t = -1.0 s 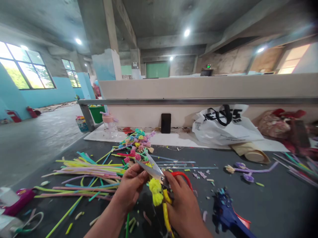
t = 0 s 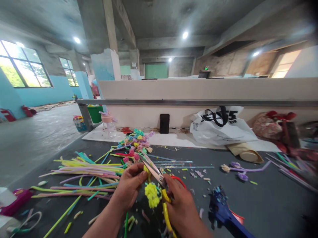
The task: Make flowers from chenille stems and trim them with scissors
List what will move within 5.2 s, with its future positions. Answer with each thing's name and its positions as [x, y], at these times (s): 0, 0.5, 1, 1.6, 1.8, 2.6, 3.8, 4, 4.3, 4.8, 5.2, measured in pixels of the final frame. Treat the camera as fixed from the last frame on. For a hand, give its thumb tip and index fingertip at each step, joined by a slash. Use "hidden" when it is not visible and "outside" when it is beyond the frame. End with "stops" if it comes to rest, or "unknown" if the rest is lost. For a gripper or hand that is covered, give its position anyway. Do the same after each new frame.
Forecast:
scissors with yellow and red handles: [163, 183] [175, 181] [163, 181] [162, 182] [162, 182] [163, 184] [164, 185] [163, 185] [173, 181] [168, 186] [168, 183]
yellow chenille flower sprig: [151, 189] [154, 175] [151, 162] [156, 165] [156, 165] [157, 167] [157, 168] [157, 169] [153, 172] [154, 172] [154, 176]
left hand: [149, 173]/[149, 167] [146, 169]/[143, 161] [145, 168]/[141, 159] [149, 171]/[146, 162] [150, 172]/[148, 164] [149, 172]/[146, 166] [149, 173]/[148, 166] [149, 171]/[148, 164] [149, 169]/[145, 161] [153, 174]/[146, 166] [153, 171]/[151, 166]
right hand: [172, 200]/[161, 177] [172, 185]/[172, 168] [167, 197]/[160, 175] [168, 197]/[160, 176] [169, 198]/[160, 177] [167, 197]/[160, 177] [170, 199]/[162, 178] [171, 201]/[161, 179] [168, 189]/[165, 172] [164, 192]/[162, 175] [164, 190]/[163, 174]

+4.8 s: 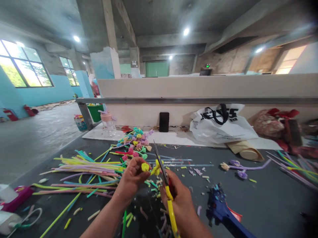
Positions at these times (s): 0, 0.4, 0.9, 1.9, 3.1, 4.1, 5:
scissors with yellow and red handles: [166, 183] [167, 181] [171, 176] hidden [181, 172] [166, 177] [168, 177]
yellow chenille flower sprig: [152, 169] [152, 174] [159, 177] hidden [159, 175] [148, 158] [148, 160]
left hand: [151, 172]/[144, 164] [151, 169]/[150, 164] [159, 184]/[158, 172] [147, 170]/[151, 168] [157, 166]/[161, 169] [148, 159]/[147, 151] [150, 160]/[149, 154]
right hand: [162, 189]/[160, 172] [162, 187]/[161, 171] [161, 181]/[164, 169] unknown

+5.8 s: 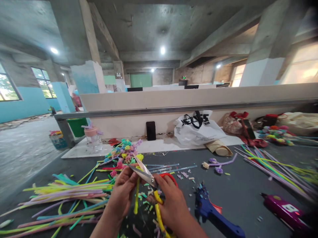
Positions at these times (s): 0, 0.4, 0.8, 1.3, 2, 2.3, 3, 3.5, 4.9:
scissors with yellow and red handles: [156, 186] [156, 187] [156, 184] [156, 184] [157, 187] [160, 183] [157, 184] [156, 185] [162, 180]
yellow chenille flower sprig: [138, 175] [138, 176] [136, 172] [138, 172] [136, 176] [137, 172] [134, 167] [132, 165] [139, 176]
left hand: [139, 173]/[139, 167] [139, 173]/[140, 168] [137, 171]/[137, 165] [140, 173]/[139, 166] [141, 173]/[140, 167] [140, 172]/[138, 166] [139, 180]/[136, 168] [140, 174]/[138, 169] [137, 169]/[138, 162]
right hand: [153, 197]/[151, 178] [153, 199]/[151, 180] [153, 196]/[152, 176] [153, 194]/[153, 176] [154, 195]/[153, 179] [156, 190]/[156, 172] [153, 192]/[154, 175] [153, 193]/[153, 178] [154, 186]/[156, 171]

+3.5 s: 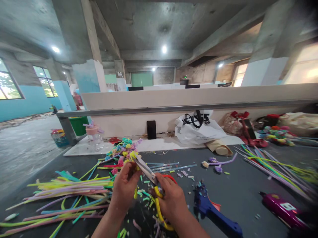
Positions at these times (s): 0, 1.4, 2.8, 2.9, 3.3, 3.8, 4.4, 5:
scissors with yellow and red handles: [157, 182] [162, 178] [164, 175] [164, 175] [164, 175] [167, 173] [167, 176] [160, 177]
yellow chenille flower sprig: [133, 162] [140, 173] [145, 186] [145, 185] [143, 185] [149, 181] [149, 190] [148, 190]
left hand: [141, 171]/[139, 166] [138, 167]/[139, 160] [144, 184]/[147, 171] [147, 186]/[147, 171] [145, 185]/[143, 169] [139, 182]/[145, 170] [146, 186]/[150, 176] [145, 182]/[144, 182]
right hand: [153, 190]/[153, 175] [154, 183]/[157, 169] [156, 183]/[159, 168] [157, 183]/[160, 168] [156, 181]/[160, 168] [161, 176]/[159, 168] [157, 178]/[158, 169] [152, 188]/[154, 171]

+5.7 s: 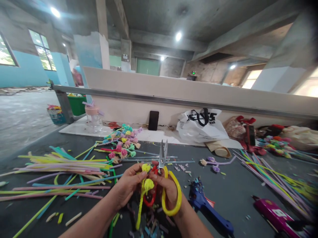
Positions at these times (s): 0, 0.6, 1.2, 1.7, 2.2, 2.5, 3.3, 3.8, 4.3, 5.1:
scissors with yellow and red handles: [161, 169] [162, 168] [163, 167] [165, 166] [159, 172] [156, 175] [155, 175] [162, 173] [178, 167] [169, 166]
yellow chenille flower sprig: [146, 183] [145, 188] [147, 185] [123, 161] [135, 171] [137, 174] [137, 168] [145, 172] [153, 165] [139, 170]
left hand: [148, 174]/[150, 170] [151, 179]/[148, 182] [144, 168]/[152, 174] [119, 152]/[122, 146] [132, 158]/[134, 156] [135, 163]/[135, 157] [138, 165]/[135, 158] [147, 183]/[154, 167] [148, 176]/[146, 183] [152, 176]/[151, 172]
right hand: [154, 175]/[155, 162] [153, 175]/[159, 161] [156, 172]/[154, 163] [160, 168]/[159, 158] unknown

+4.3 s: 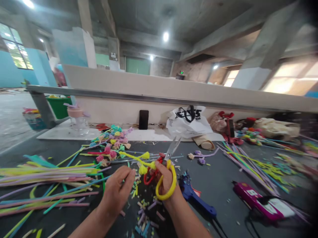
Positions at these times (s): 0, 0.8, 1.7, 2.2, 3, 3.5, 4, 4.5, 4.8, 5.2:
scissors with yellow and red handles: [165, 162] [156, 162] [158, 166] [145, 169] [141, 172] [141, 173] [140, 173] [143, 171] [146, 172] [147, 170]
yellow chenille flower sprig: [142, 163] [126, 170] [123, 167] [112, 156] [108, 156] [106, 156] [106, 156] [108, 157] [113, 160] [122, 167]
left hand: [136, 174]/[134, 182] [139, 174]/[139, 170] [135, 170]/[134, 167] [117, 160]/[117, 160] [119, 164]/[119, 163] [119, 164]/[118, 163] [119, 164]/[118, 161] [115, 162]/[116, 159] [123, 167]/[123, 163] [132, 177]/[131, 174]
right hand: [156, 161]/[161, 154] [147, 167]/[154, 154] [146, 169]/[150, 157] [149, 181]/[140, 163] [146, 183]/[138, 165] [146, 184]/[138, 167] [146, 184]/[137, 168] [147, 182]/[139, 164] [141, 176]/[141, 161] [136, 177]/[142, 159]

